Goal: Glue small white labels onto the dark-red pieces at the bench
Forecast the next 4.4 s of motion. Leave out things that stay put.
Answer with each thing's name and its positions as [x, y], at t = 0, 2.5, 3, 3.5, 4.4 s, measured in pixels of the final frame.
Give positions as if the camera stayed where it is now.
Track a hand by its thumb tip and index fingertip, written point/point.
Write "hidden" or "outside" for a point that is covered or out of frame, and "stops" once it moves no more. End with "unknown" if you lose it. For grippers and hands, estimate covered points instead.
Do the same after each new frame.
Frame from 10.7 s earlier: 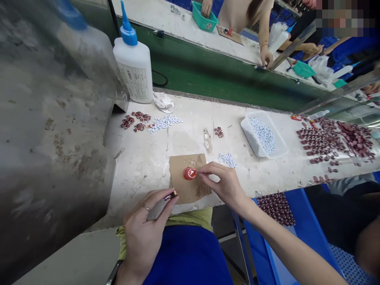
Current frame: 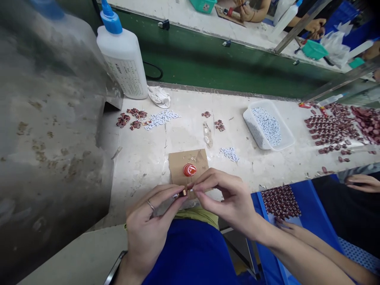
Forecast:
dark-red piece: [180, 194] [217, 131] stops
small white label: hidden hidden hidden [206, 168] [196, 172]
right hand: [196, 196]/[195, 196] [223, 154]/[219, 154] [224, 164]/[220, 166] [210, 169]/[207, 169] [202, 174]/[198, 173]

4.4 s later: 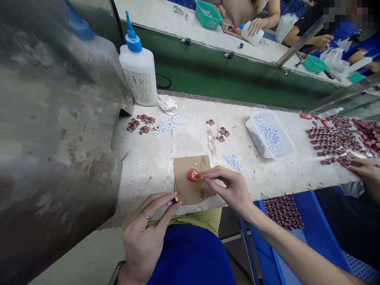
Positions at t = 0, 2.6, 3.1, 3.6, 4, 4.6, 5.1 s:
dark-red piece: [173, 201] [214, 130] stops
small white label: hidden hidden hidden hidden [212, 173] [200, 174] [200, 178]
right hand: [206, 179]/[203, 178] [227, 162]/[222, 163] [226, 172]/[221, 172] [223, 174]/[222, 173] [215, 175]/[214, 175] [205, 176]/[201, 177] [206, 182]/[201, 182]

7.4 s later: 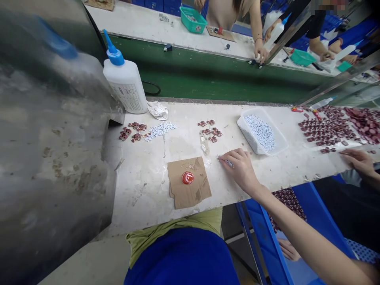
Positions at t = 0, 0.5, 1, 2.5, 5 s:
dark-red piece: hidden hidden [168, 218] [182, 201] [216, 122]
right hand: [221, 159]/[219, 160] [222, 166]/[217, 165] [212, 173]/[210, 173] [189, 203]/[183, 201] [219, 174]/[218, 173]

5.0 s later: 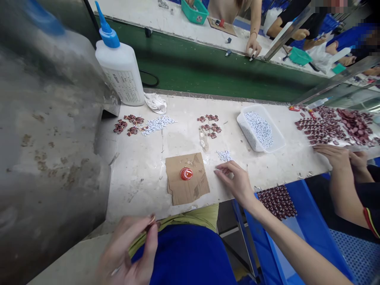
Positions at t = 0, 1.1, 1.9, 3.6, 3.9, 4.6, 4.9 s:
dark-red piece: [151, 221] [167, 197] [180, 202] [197, 111] stops
small white label: [215, 169] [192, 174] hidden hidden hidden hidden hidden
left hand: [153, 224]/[158, 219] [163, 204]/[167, 194] [176, 206]/[181, 199] unknown
right hand: [218, 170]/[217, 170] [198, 175]/[193, 176] [190, 203]/[185, 203] [221, 151]/[218, 153] [217, 158]/[214, 161] [216, 162]/[214, 164] [211, 162]/[209, 164]

